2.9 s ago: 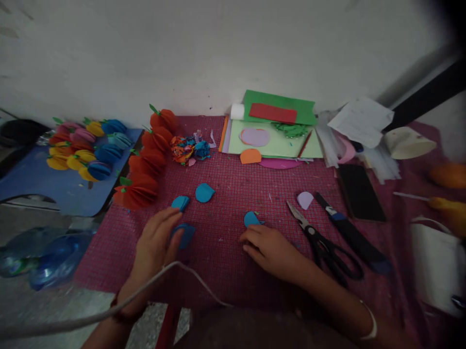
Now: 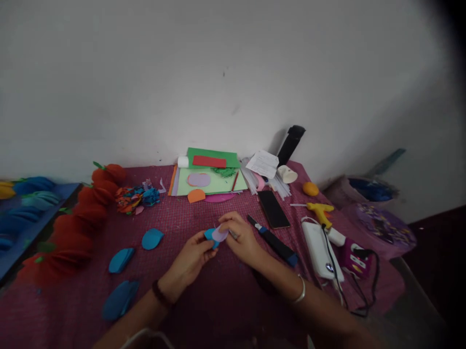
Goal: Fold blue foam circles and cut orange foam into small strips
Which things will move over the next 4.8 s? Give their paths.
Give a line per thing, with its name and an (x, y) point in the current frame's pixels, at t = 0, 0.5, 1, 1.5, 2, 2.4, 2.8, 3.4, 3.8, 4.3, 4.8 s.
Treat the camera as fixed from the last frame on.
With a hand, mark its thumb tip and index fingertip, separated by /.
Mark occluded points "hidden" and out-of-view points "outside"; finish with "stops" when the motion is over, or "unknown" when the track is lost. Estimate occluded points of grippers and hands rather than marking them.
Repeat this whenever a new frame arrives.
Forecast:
small blue foam cutout: (210, 236) (213, 247) hidden hidden hidden hidden hidden hidden hidden hidden hidden
small lilac template: (220, 234) (219, 243) (216, 234) (214, 187) (194, 199) (223, 170) (216, 181) stops
small orange foam cutout: (197, 196) (197, 196) (197, 196) (197, 196) (191, 197) (220, 171) (213, 181) stops
left hand: (217, 241)/(217, 235) (215, 242)/(220, 239) (215, 240)/(211, 241) (218, 255)/(221, 258) (218, 257)/(220, 261) (218, 257)/(221, 261) (217, 258)/(221, 262) (233, 279)/(244, 253) (241, 288)/(242, 255) stops
right hand: (226, 232)/(219, 235) (221, 237)/(219, 242) (216, 238)/(218, 238) (215, 186)/(216, 189) (198, 199)/(199, 199) (220, 171)/(222, 168) (216, 175)/(217, 172) (247, 233)/(239, 227) (256, 269)/(246, 257) (255, 257)/(246, 248) (249, 243)/(240, 235)

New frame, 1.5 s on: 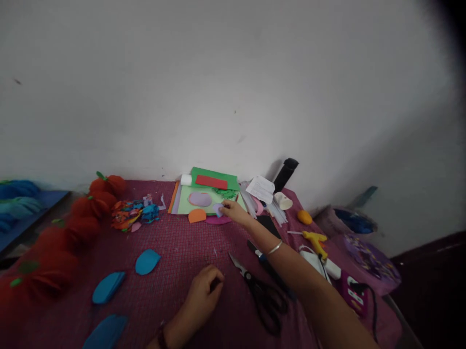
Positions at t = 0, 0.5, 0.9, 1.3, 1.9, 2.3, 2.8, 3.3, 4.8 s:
small lilac template: (218, 208) (195, 219) (226, 191) (217, 202) stops
small orange foam cutout: (197, 215) (192, 217) (222, 192) (214, 202) stops
left hand: (219, 284)/(223, 288) (218, 287)/(221, 292) (218, 287)/(222, 292) (217, 288)/(222, 293) (235, 315)/(248, 282) (244, 326)/(245, 285) (244, 325)/(243, 287) (245, 326)/(243, 286) (219, 278)/(224, 287)
right hand: (218, 207)/(218, 210) (199, 219)/(199, 219) (222, 192)/(223, 190) (217, 196)/(218, 193) (250, 259)/(242, 252) (259, 303)/(248, 288) (257, 288)/(247, 277) (250, 271)/(240, 261) (221, 272)/(224, 281)

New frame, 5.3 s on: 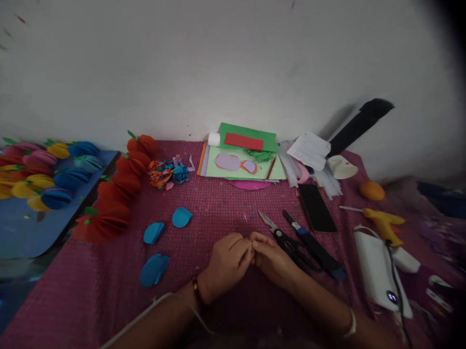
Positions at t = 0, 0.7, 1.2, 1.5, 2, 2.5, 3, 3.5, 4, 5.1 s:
left hand: (249, 248)/(251, 257) (245, 246)/(249, 258) (247, 249)/(252, 259) (247, 248)/(251, 258) (246, 246)/(252, 255) (245, 240)/(247, 248) (243, 238)/(242, 253) (241, 239)/(241, 250) (247, 245)/(246, 254) (164, 182)/(160, 180)
right hand: (252, 243)/(253, 248) (251, 245)/(254, 249) (253, 250)/(252, 253) (254, 250)/(252, 253) (255, 245)/(255, 254) (254, 244)/(253, 250) (250, 245)/(251, 249) (253, 239)/(255, 257) (249, 249)/(249, 256) (237, 252)/(240, 264)

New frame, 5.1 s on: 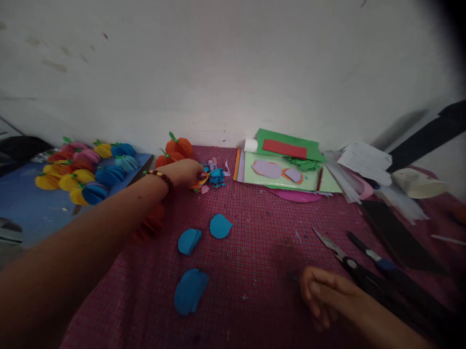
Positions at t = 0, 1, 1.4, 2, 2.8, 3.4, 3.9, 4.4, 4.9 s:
large orange foam piece: hidden (193, 185) (197, 173) (270, 222) (310, 282) (316, 293) (309, 289) (315, 275) (320, 286)
left hand: (201, 183)/(198, 181) (189, 178)/(191, 179) (201, 167)/(201, 160) (265, 218)/(270, 219) (315, 263)/(318, 294) (308, 270)/(306, 299) (299, 256)/(300, 277) (314, 275)/(310, 283) (303, 259)/(301, 287)
right hand: (304, 283)/(309, 303) (196, 184)/(197, 184) (205, 163)/(204, 167) (281, 215)/(286, 225) (372, 286)/(339, 288) (326, 283)/(316, 289) (312, 284)/(320, 288) (328, 270)/(322, 279) (344, 263)/(325, 279)

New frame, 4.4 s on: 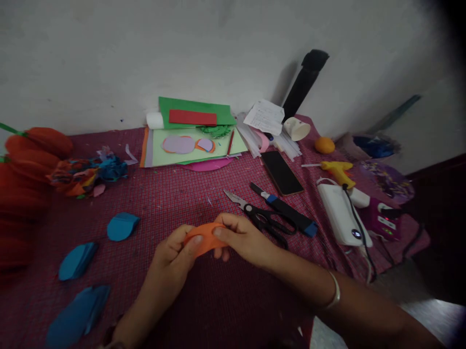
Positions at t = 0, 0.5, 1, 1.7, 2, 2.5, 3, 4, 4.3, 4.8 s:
large orange foam piece: (205, 238) (205, 246) (198, 237) (204, 240) (206, 234) (209, 229) (207, 230) (207, 233) (209, 230) (207, 241)
left hand: (203, 238)/(205, 245) (194, 229)/(195, 253) (188, 225)/(196, 249) (191, 230)/(191, 256) unknown
right hand: (210, 230)/(212, 237) (217, 219)/(213, 236) (208, 242)/(217, 234) (212, 233)/(218, 246) (217, 222)/(224, 241) (219, 219)/(229, 236) (215, 225)/(228, 235) (214, 229)/(222, 226) (216, 225)/(216, 213) (211, 238)/(213, 234)

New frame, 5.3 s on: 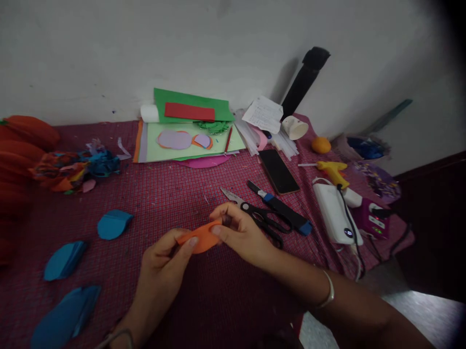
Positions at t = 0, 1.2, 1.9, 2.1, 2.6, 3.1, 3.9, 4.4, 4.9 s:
large orange foam piece: (202, 238) (206, 239) (201, 238) (200, 242) (202, 232) (202, 232) (207, 237) (219, 224) (216, 228)
left hand: (196, 240)/(198, 247) (203, 243)/(201, 254) (194, 233)/(196, 249) (203, 239)/(199, 244) (189, 228)/(197, 235) (201, 237)/(198, 238) (203, 238)/(202, 243) (126, 234)/(132, 238) (67, 185)/(72, 187)
right hand: (209, 230)/(214, 225) (209, 234)/(212, 230) (209, 226)/(210, 242) (207, 231)/(209, 245) (205, 232)/(212, 236) (203, 234)/(207, 233) (206, 242)/(213, 240) (211, 219)/(208, 229) (207, 224)/(212, 243)

